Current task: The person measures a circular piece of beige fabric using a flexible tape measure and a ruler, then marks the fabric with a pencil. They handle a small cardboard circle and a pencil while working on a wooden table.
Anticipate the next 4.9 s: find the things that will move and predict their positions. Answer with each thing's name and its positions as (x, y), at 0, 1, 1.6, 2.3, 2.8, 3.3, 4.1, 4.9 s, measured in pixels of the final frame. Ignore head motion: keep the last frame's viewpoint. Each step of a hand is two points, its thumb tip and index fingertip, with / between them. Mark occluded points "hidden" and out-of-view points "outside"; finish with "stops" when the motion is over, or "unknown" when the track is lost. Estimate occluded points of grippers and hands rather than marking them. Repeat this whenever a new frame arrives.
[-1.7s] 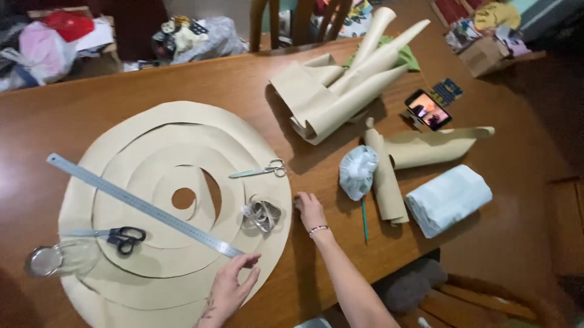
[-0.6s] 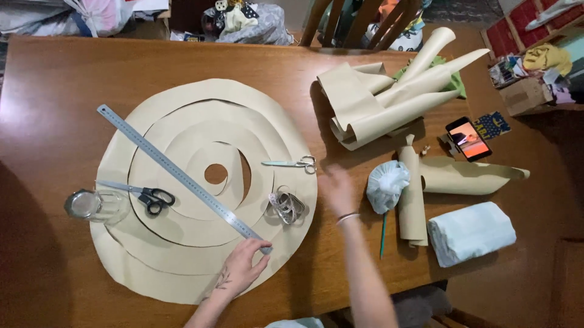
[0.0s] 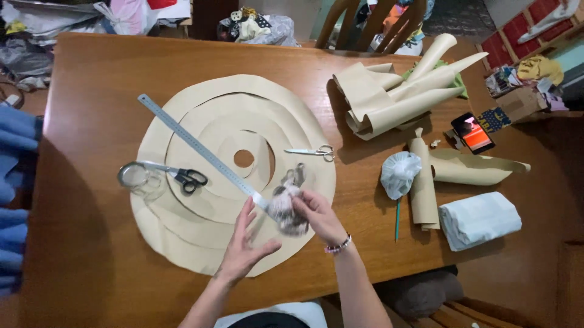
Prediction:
white flexible tape measure: (288, 206) (246, 289) (268, 263) (241, 303) (241, 276) (256, 246) (271, 212) (263, 199)
left hand: (280, 243)/(251, 197) (184, 315)/(184, 292) (159, 295)/(172, 299) (167, 248)/(195, 247) (240, 302)/(240, 327) (198, 261)/(202, 271) (286, 228)/(290, 219) (236, 162)/(242, 171)
right hand: (293, 200)/(287, 205) (329, 262)/(335, 277) (290, 248)/(275, 246) (258, 301)/(248, 299) (256, 237)/(254, 219) (279, 216)/(276, 215) (268, 167)/(262, 161) (264, 151)/(266, 130)

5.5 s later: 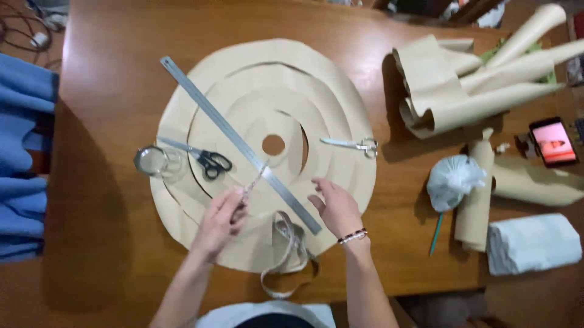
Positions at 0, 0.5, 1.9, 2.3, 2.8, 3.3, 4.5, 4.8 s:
white flexible tape measure: (287, 246) (287, 264) (270, 67) (262, 68) (259, 72) stops
left hand: (241, 192)/(242, 205) (267, 266)/(262, 244) (269, 78)/(270, 66) (258, 137)/(249, 131) (255, 136)/(250, 129) (265, 136)/(268, 126) (270, 156)/(270, 153) (272, 153)/(270, 153)
right hand: (312, 199)/(315, 183) (290, 255)/(294, 242) (267, 139)/(263, 137) (273, 147)/(267, 133) (288, 149)/(284, 147) stops

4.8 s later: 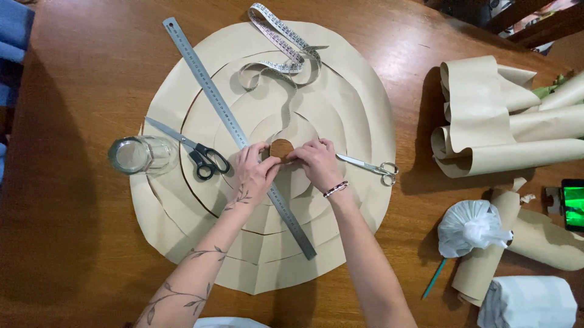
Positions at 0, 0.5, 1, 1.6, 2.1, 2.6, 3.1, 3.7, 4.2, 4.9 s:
white flexible tape measure: (286, 66) (285, 66) (281, 66) (284, 67) (284, 67) (283, 67) (284, 67) (287, 68) (290, 76) (311, 101)
left hand: (279, 163)/(277, 163) (282, 162)/(278, 163) (279, 164)/(277, 164) (280, 163)/(276, 164) (281, 163)/(274, 163) (279, 163)/(274, 163) (282, 147)/(277, 141) (282, 141)/(289, 131) (282, 142)/(289, 136) (283, 142)/(288, 138)
right hand: (298, 159)/(291, 159) (297, 131)/(292, 127) (289, 133)/(292, 131) (293, 149)/(295, 145) (291, 144)/(292, 141) (288, 148)/(290, 145) (289, 149)/(292, 145) (298, 158)/(297, 146) (325, 166)/(327, 164) (336, 200)/(344, 178)

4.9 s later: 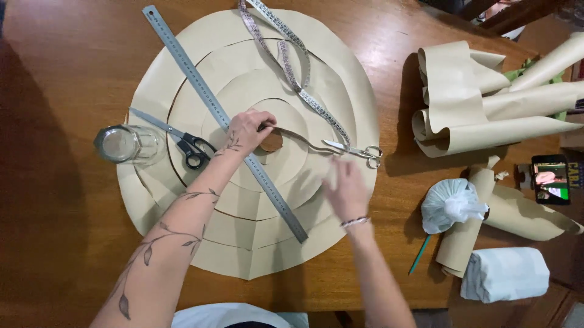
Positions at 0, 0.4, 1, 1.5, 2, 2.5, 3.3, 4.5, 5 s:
white flexible tape measure: (297, 87) (298, 89) (303, 96) (304, 98) (305, 97) (299, 91) (299, 91) (352, 215) (281, 231)
long metal ruler: (224, 123) (223, 122) (243, 172) (272, 232) (269, 226) stops
right hand: (324, 183)/(332, 161) (273, 206)/(278, 191) (275, 240)/(282, 227) (296, 296)/(304, 284) (311, 261)/(313, 257) (312, 154)/(314, 131) (289, 173)/(278, 165) outside/(464, 326) unknown

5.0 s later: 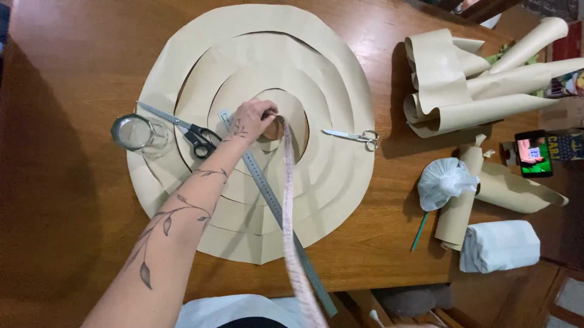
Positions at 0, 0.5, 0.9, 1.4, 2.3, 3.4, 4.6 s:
white flexible tape measure: (289, 214) (209, 214) (214, 211) (219, 211) (226, 209) stops

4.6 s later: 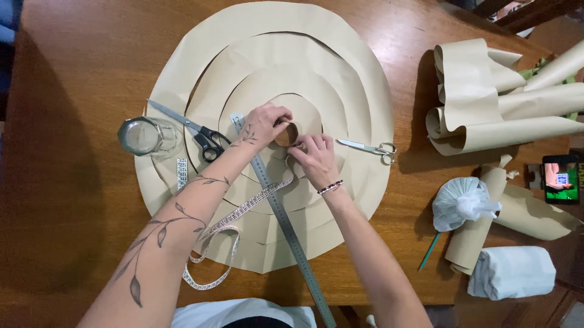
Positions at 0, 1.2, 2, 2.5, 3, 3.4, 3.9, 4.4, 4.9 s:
white flexible tape measure: (226, 220) (185, 220) (189, 239) (189, 234) (187, 232) (187, 230) (187, 226) stops
left hand: (286, 123)/(291, 119) (274, 199)/(272, 178) (255, 138)/(247, 140) (248, 138)/(251, 140) (248, 137)/(246, 141) (248, 134)/(247, 140) (252, 134)/(249, 139) (251, 138)/(251, 140) (245, 126)/(247, 128)
right hand: (293, 149)/(293, 151) (292, 150)/(292, 154) (293, 150)/(293, 152) (294, 150)/(293, 153) (293, 152)/(293, 153) (293, 155)/(292, 153) (290, 156)/(286, 149) (263, 146)/(264, 147) (260, 147)/(261, 146)

